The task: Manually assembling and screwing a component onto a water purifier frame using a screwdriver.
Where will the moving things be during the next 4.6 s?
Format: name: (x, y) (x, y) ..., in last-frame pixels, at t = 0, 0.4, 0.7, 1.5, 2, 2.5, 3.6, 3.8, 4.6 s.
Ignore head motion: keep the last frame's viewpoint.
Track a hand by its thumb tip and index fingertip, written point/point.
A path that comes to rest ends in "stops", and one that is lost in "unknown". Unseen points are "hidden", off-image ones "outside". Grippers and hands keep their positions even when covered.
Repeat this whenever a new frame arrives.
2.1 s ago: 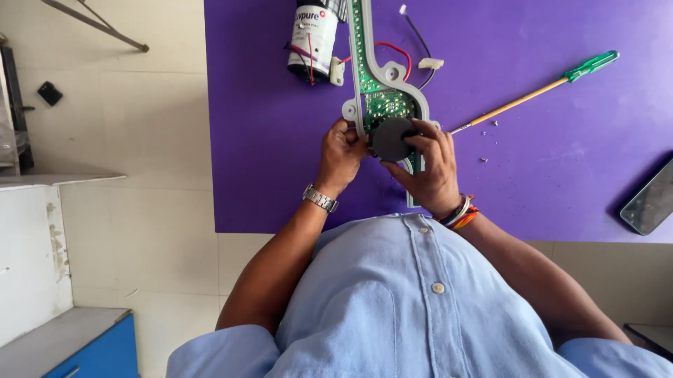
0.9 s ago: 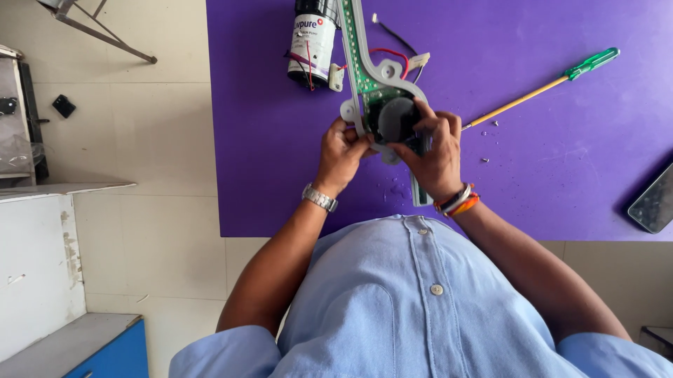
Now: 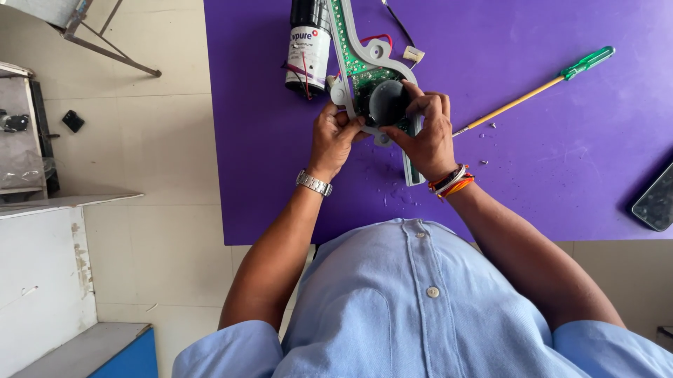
grey plastic frame with green circuit board: (370, 76) (369, 74) (368, 73) (366, 92) (364, 98) (367, 95) stops
black round component: (389, 103) (391, 100) (389, 100) (381, 117) (376, 121) (378, 119) (379, 116) (379, 120) (384, 115)
left hand: (364, 116)/(359, 104) (363, 118)/(363, 105) (361, 118)/(360, 104) (372, 124)/(361, 117) (367, 128)/(356, 121) (370, 127)/(358, 120) (370, 126)/(361, 119) (372, 124)/(362, 115) (378, 123)/(361, 113)
right hand: (385, 131)/(412, 107) (388, 128)/(415, 100) (387, 125)/(424, 70) (383, 141)/(411, 98) (516, 115)/(537, 105) (475, 166)/(492, 148) (471, 160)/(489, 150) (468, 163)/(485, 149) (392, 142)/(405, 106)

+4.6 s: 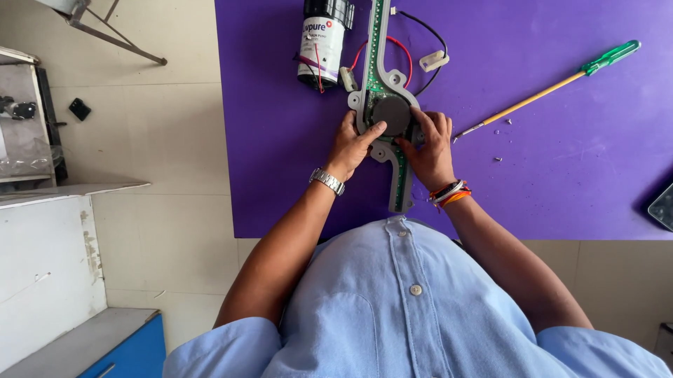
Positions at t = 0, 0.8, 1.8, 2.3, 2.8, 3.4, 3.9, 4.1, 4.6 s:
grey plastic frame with green circuit board: (379, 92) (378, 92) (400, 119) (396, 117) (393, 111) (373, 99) stops
black round component: (391, 116) (390, 116) (407, 153) (405, 150) (403, 143) (382, 126) (384, 126) stops
left hand: (385, 124)/(369, 112) (387, 125)/(373, 113) (399, 164)/(386, 138) (399, 154)/(381, 139) (398, 141)/(377, 119) (374, 126)/(363, 111) (375, 125)/(367, 111) stops
right hand: (399, 143)/(412, 107) (401, 142)/(415, 107) (409, 124)/(413, 115) (404, 121)/(414, 116) (403, 117)/(415, 113) (496, 160)/(504, 149) (476, 168)/(481, 168) (451, 188)/(456, 185) (432, 150)/(433, 144)

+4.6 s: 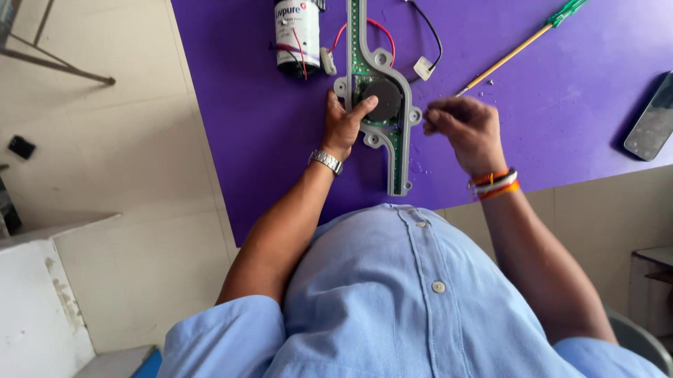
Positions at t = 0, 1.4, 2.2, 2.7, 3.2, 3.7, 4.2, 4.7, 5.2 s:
right hand: (434, 113)/(433, 108) (373, 86)/(365, 75) (369, 81)/(366, 74) (371, 84)/(374, 72) (360, 89)/(373, 71) (357, 88)/(374, 68) (371, 85)/(372, 76) stops

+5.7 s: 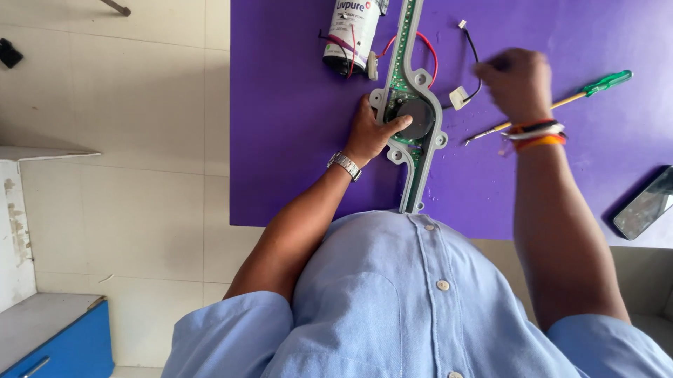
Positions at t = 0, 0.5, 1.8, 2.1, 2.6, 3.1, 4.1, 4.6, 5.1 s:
green-handled screwdriver: (555, 104) (557, 102) (603, 163) (545, 209) (509, 215) (507, 216) (523, 71) (512, 72) (486, 76)
right hand: (476, 65)/(485, 69) (518, 106)/(525, 119) (531, 138)/(539, 141) (509, 159)/(518, 164) (482, 174)/(489, 176) (480, 175)/(488, 177) (432, 95)/(452, 90) (431, 94)/(444, 84) (427, 97)/(431, 88)

